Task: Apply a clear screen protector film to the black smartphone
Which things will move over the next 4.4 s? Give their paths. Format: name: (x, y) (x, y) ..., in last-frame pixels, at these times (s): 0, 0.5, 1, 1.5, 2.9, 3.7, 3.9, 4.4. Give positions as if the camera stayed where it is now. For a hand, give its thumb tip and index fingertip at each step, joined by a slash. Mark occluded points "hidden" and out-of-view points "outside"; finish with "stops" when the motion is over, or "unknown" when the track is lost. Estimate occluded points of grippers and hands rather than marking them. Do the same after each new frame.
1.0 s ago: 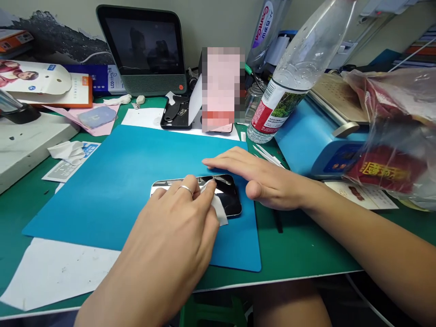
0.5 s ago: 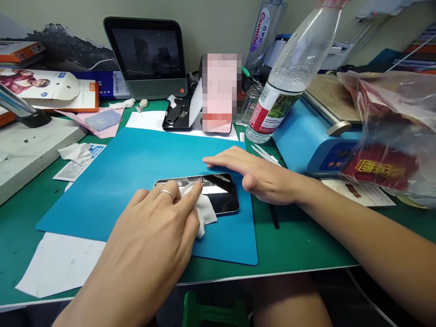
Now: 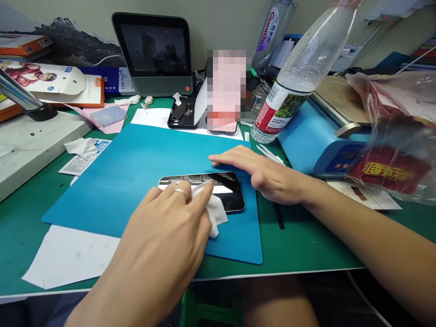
white cleaning wipe: (215, 210) (225, 208) (224, 211) (187, 207) (230, 193) (187, 189) (220, 187) (164, 184)
left hand: (200, 209)/(207, 202) (210, 208)/(218, 192) (205, 214)/(212, 194) (174, 201)/(176, 190) (275, 247)/(227, 182) (279, 249)/(221, 178) (325, 268)/(253, 179) (235, 234)/(197, 176)
right hand: (264, 180)/(207, 160) (265, 180)/(208, 160) (243, 202)/(207, 160) (233, 212)/(206, 161) (262, 175)/(209, 158) (260, 175)/(206, 159) (265, 174)/(208, 158) (260, 177)/(207, 158)

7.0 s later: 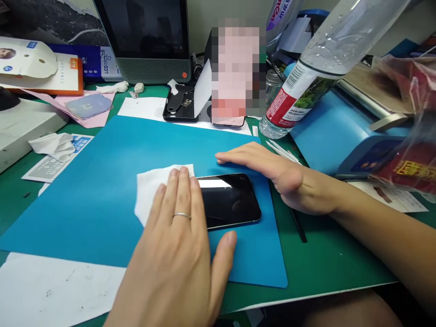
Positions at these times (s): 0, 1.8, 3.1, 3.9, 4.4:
white cleaning wipe: (158, 189) (140, 198) (198, 201) (141, 190) (147, 217)
left hand: (234, 237)/(204, 177) (218, 243)/(182, 178) (263, 275)/(232, 191) (131, 208)/(147, 214) (159, 226)/(159, 195)

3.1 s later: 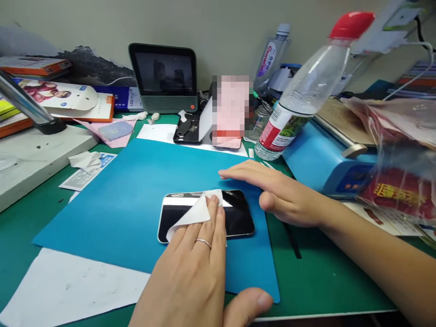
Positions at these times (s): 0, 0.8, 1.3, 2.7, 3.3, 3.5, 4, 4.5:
white cleaning wipe: (196, 213) (152, 200) (151, 226) (148, 212) stops
left hand: (253, 287)/(225, 204) (141, 215)/(152, 222) (161, 234)/(163, 206) (160, 231)/(162, 203) (159, 231)/(160, 203) (159, 232)/(161, 205) (159, 231)/(160, 205) (161, 233)/(157, 210)
right hand: (264, 209)/(218, 176) (149, 262)/(161, 198) (144, 273)/(158, 197) (143, 279)/(158, 198) (143, 276)/(156, 197) (140, 277)/(155, 198) (142, 276)/(156, 197) (142, 274)/(156, 196)

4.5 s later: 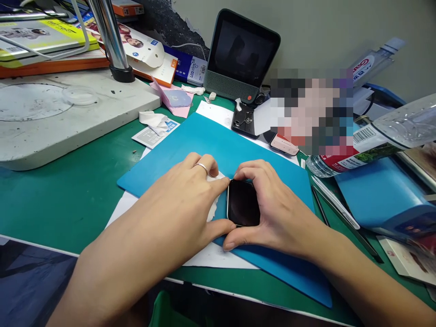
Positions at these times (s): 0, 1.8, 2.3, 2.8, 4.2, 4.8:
white cleaning wipe: (214, 193) (214, 179) (214, 179) hidden (229, 198) (253, 203)
clear black-edged screen protector: (248, 204) (417, 206) (416, 199) (405, 192) (245, 162) (245, 162)
left hand: (225, 217)/(221, 194) (306, 269)/(299, 167) (297, 246)/(304, 159) (282, 223)/(302, 131) (218, 191)/(220, 192) (259, 222)/(254, 213)
right hand: (220, 250)/(233, 183) (421, 203)/(332, 117) unknown

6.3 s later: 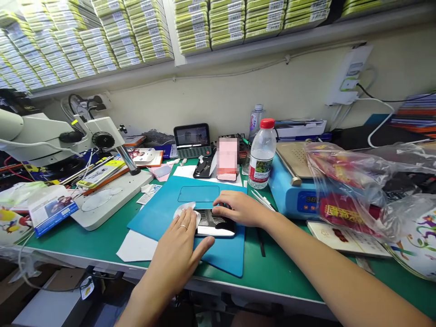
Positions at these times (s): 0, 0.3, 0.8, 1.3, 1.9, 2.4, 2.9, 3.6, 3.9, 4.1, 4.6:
white cleaning wipe: (187, 213) (225, 212) (196, 228) (184, 221) (223, 210) (202, 222) (179, 226) (216, 216) (210, 218) (181, 219) (174, 228)
left hand: (210, 236)/(197, 212) (256, 239)/(228, 208) (222, 261)/(206, 227) (194, 242)/(192, 219) (245, 228)/(233, 206) (217, 248)/(211, 222) (199, 257)/(190, 226) (259, 252)/(226, 216) (242, 254)/(218, 218) (205, 247)/(190, 217) (184, 235)/(179, 230)
right hand: (211, 209)/(213, 210) (217, 199)/(214, 202) (219, 199)/(214, 201) (219, 200)/(215, 202) (220, 195)/(215, 196) (220, 197)/(213, 197) (219, 200)/(213, 198) (218, 194)/(212, 190) (219, 194)/(215, 182) (216, 196)/(214, 180) (210, 202)/(212, 178)

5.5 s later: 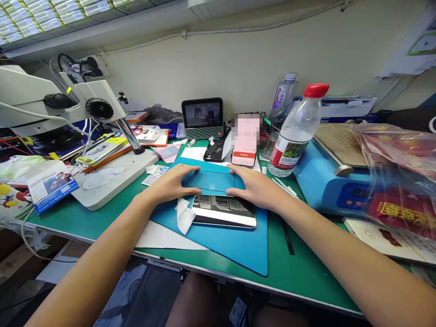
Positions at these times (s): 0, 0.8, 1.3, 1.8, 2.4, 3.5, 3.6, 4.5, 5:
clear black-edged screen protector: (212, 181) (212, 180) (215, 171) (227, 184) (232, 208) (222, 209) stops
left hand: (202, 189)/(200, 168) (201, 188)/(199, 164) (195, 164)/(190, 141) (234, 206)/(234, 166) (217, 236)/(218, 184) (210, 226)/(200, 184) (209, 227)/(201, 186) (204, 224)/(205, 195) (206, 222)/(204, 195)
right hand: (227, 190)/(226, 164) (227, 189)/(224, 162) (230, 181)/(231, 160) (253, 185)/(239, 145) (254, 233)/(243, 193) (245, 230)/(235, 196) (245, 229)/(236, 195) (246, 235)/(237, 200) (246, 232)/(239, 199)

